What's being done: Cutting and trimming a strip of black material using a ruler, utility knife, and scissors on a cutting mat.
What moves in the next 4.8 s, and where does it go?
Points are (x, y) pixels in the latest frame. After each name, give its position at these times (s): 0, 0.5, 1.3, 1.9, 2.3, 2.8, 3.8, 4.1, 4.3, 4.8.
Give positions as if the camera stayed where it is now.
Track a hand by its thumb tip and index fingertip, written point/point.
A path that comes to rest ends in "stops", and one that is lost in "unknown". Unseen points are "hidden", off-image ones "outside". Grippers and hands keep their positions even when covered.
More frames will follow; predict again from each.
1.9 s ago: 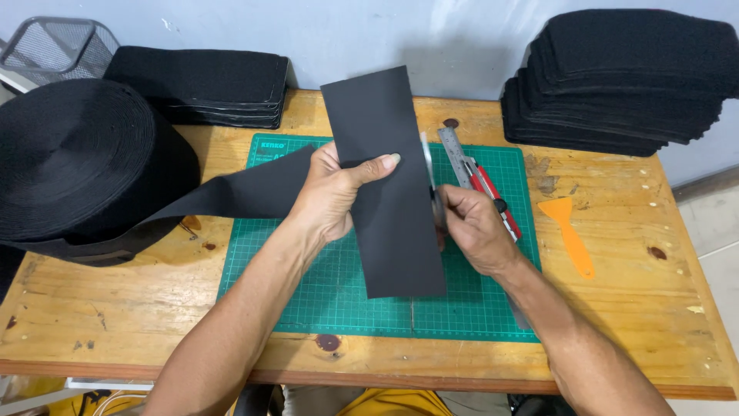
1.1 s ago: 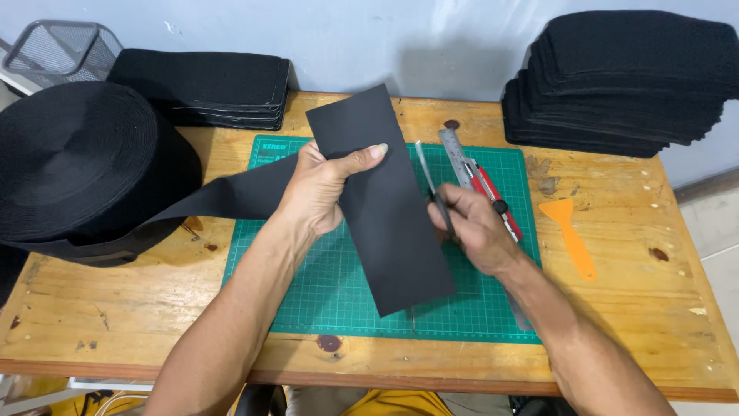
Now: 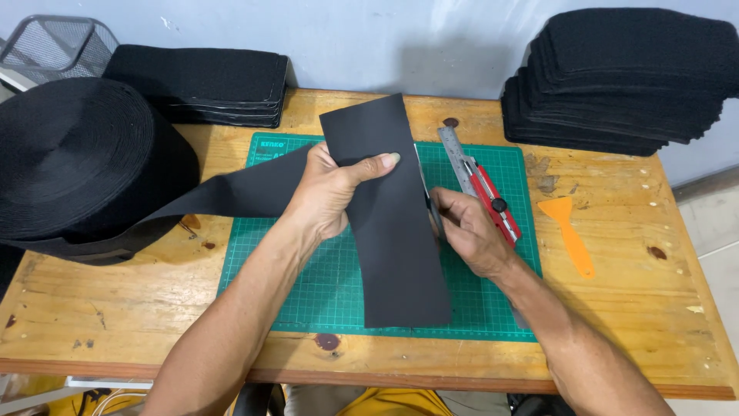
rectangular piece of black fabric: (390, 211) (392, 210) (391, 224) (396, 229) (398, 232) (399, 232) (400, 239) (399, 239) (398, 231) (397, 227)
black-handled scissors: (428, 196) (441, 187) (426, 201) (427, 201) (429, 197) (431, 198) (433, 194) (434, 195) (434, 192) (429, 197)
left hand: (401, 159)/(388, 149) (403, 157)/(388, 148) (393, 151)/(380, 141) (401, 155)/(387, 146) (402, 160)/(389, 153) (407, 161)/(396, 153) (411, 167)/(399, 158) (410, 169)/(399, 160) (402, 159)/(392, 152) (402, 156)/(389, 151)
right hand: (417, 212)/(424, 228) (419, 192)/(429, 214) (418, 217)/(419, 226) (416, 216)/(422, 230) (412, 211)/(420, 231) (415, 210)/(425, 230) (414, 205)/(425, 226) (417, 205)/(431, 230) (417, 205)/(426, 226) (416, 209)/(426, 232)

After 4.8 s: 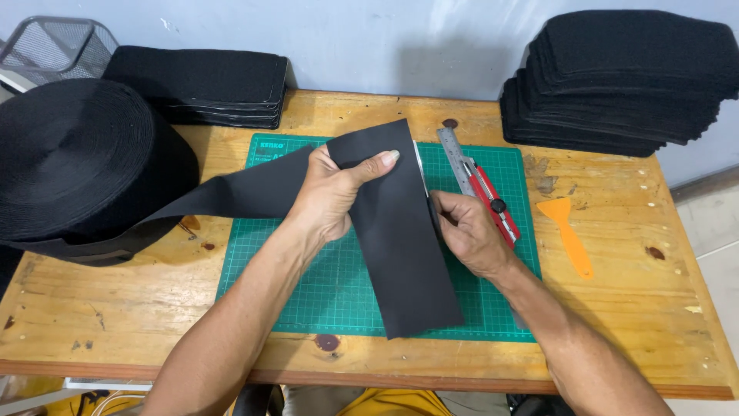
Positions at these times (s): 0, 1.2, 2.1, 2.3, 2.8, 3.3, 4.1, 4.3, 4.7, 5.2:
rectangular piece of black fabric: (397, 228) (399, 240) (391, 237) (388, 241) (387, 249) (387, 249) (389, 245) (398, 212) (413, 179) (395, 155)
black-handled scissors: (428, 198) (431, 194) (446, 180) (442, 171) (416, 192) (416, 189) (444, 170) (438, 175) (456, 168) (468, 164)
left hand: (402, 157)/(388, 151) (411, 168)/(399, 160) (405, 170)/(395, 161) (398, 171)/(383, 131) (417, 182)/(393, 134) (400, 162)/(382, 141) (368, 189)/(344, 142) (363, 156)/(340, 128) (406, 189)/(389, 162) (399, 182)/(317, 119)
right hand: (416, 209)/(426, 233) (415, 208)/(422, 229) (433, 190)/(436, 203) (429, 195)/(450, 186) (418, 217)/(441, 184) (420, 218)/(446, 182) (427, 193)/(451, 182) (426, 199)/(450, 181) (438, 190)/(463, 172) (450, 178)/(478, 162)

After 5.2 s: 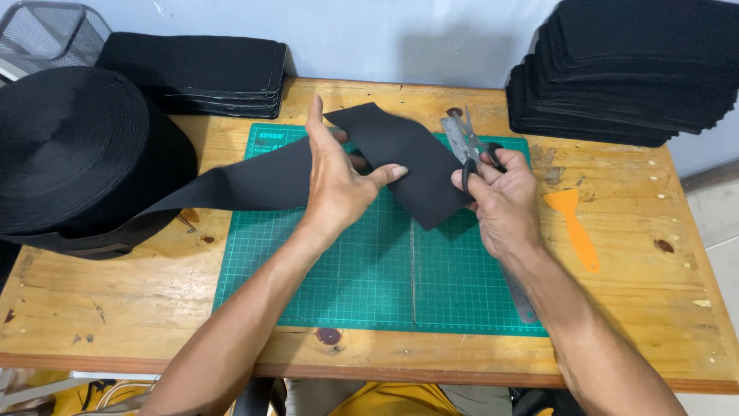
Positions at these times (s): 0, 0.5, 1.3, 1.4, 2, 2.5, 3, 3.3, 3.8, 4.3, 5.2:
rectangular piece of black fabric: (398, 144) (422, 148) (408, 156) (400, 151) (335, 124) (334, 123) (330, 127) (327, 126) (328, 127) (336, 131) (346, 137)
black-handled scissors: (473, 154) (487, 139) (483, 137) (471, 147) (451, 172) (426, 190) (424, 191) (425, 191) (423, 191) (424, 190) (430, 187)
left hand: (402, 172)/(318, 107) (422, 164)/(384, 153) (445, 191)/(427, 221) (442, 186)/(430, 213) (399, 147)/(397, 142) (404, 141)/(400, 136) (409, 148)/(402, 146) (406, 146)/(399, 144) (404, 148)/(398, 143) (411, 150)/(402, 150) (417, 159)/(411, 161)
right hand: (454, 169)/(484, 152) (464, 162)/(489, 148) (460, 165)/(490, 141) (452, 170)/(481, 146) (441, 186)/(438, 193) (418, 207)/(418, 222) (414, 207)/(416, 226) (413, 206)/(416, 227) (410, 208)/(413, 226) (412, 205)/(417, 225) (416, 202)/(418, 218)

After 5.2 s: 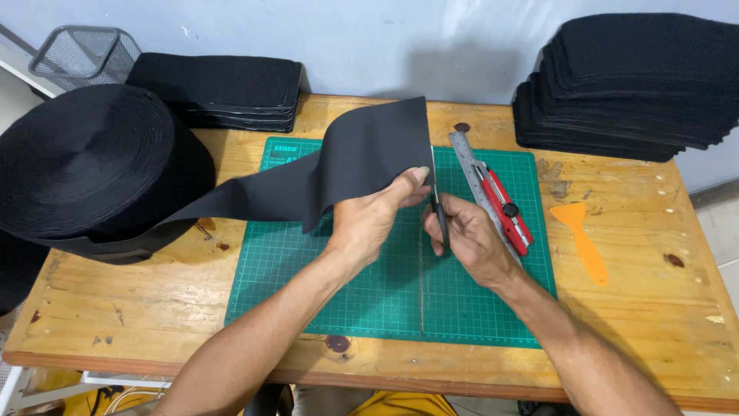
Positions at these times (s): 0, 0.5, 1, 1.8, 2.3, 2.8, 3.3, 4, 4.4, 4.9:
rectangular piece of black fabric: (357, 151) (361, 153) (341, 138) (342, 143) (374, 191) (386, 220) (363, 220) (359, 222) stops
black-handled scissors: (438, 200) (439, 198) (432, 204) (429, 207) (474, 169) (462, 175) (455, 191) (430, 213) stops
left hand: (425, 173)/(419, 175) (429, 180)/(422, 179) (410, 156)/(404, 153) (415, 162)/(406, 156) (452, 200)/(447, 221) (425, 188)/(416, 146) (404, 172)/(399, 176) (395, 168)/(389, 175) (399, 169)/(394, 175) (398, 168)/(394, 171)
right hand: (424, 214)/(426, 229) (425, 211)/(429, 229) (424, 219)/(424, 239) (418, 223)/(424, 240) (453, 191)/(467, 180) (445, 208)/(459, 179) (441, 207)/(442, 207) (419, 229)/(429, 246) (419, 233)/(424, 244) (420, 232)/(424, 241)

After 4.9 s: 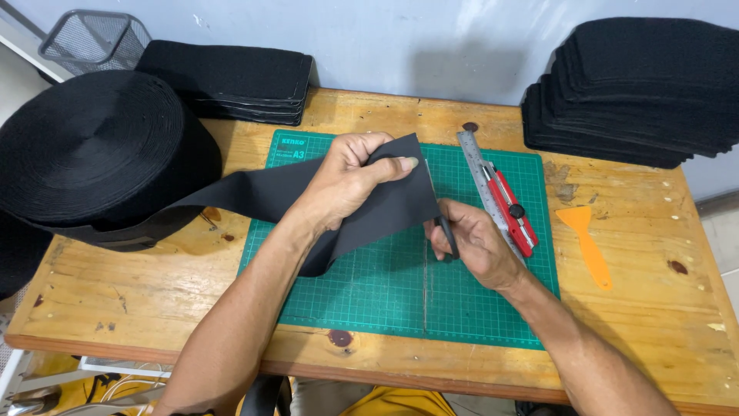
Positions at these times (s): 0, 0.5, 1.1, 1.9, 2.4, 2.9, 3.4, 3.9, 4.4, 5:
rectangular piece of black fabric: (365, 218) (368, 219) (367, 221) (367, 221) (370, 228) (373, 227) stops
left hand: (407, 164)/(404, 167) (409, 166)/(408, 169) (410, 168)/(406, 170) (411, 169)/(409, 173) (415, 176)/(412, 179) (412, 165)/(415, 175) (415, 168)/(419, 179) stops

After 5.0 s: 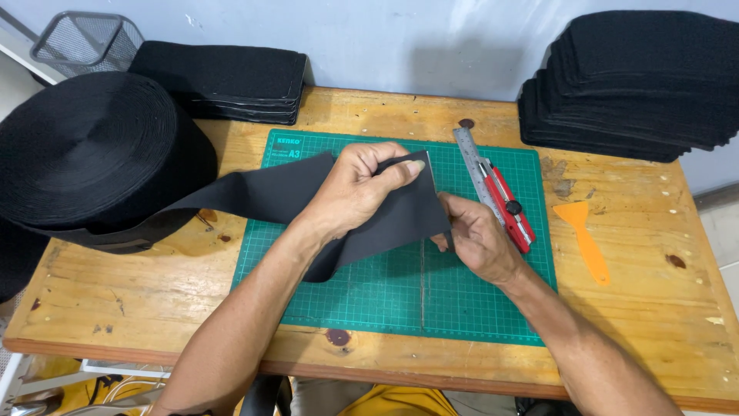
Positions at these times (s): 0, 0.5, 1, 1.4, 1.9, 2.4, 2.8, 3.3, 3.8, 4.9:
rectangular piece of black fabric: (373, 229) (373, 229) (371, 228) (374, 230) (372, 230) (372, 231) (373, 233) (372, 232) (372, 229) (385, 250)
black-handled scissors: (443, 213) (443, 212) (441, 199) (445, 212) (443, 211) (443, 211) (443, 210) (441, 205) (442, 210) (439, 189)
left hand: (412, 166)/(418, 175) (411, 168)/(416, 178) (408, 166)/(414, 175) (412, 168)/(418, 178) (412, 168)/(417, 180) (415, 170)/(420, 181) (415, 172)/(421, 182) (414, 171)/(419, 181) (412, 163)/(417, 170) (430, 186)/(424, 162)
right hand: (427, 228)/(436, 235) (428, 227)/(437, 237) (434, 216)/(442, 233) (424, 233)/(437, 237) (423, 233)/(438, 240) (420, 231)/(439, 241) (420, 232)/(440, 241) (424, 224)/(438, 241) (425, 232)/(433, 237) (437, 212)/(465, 189)

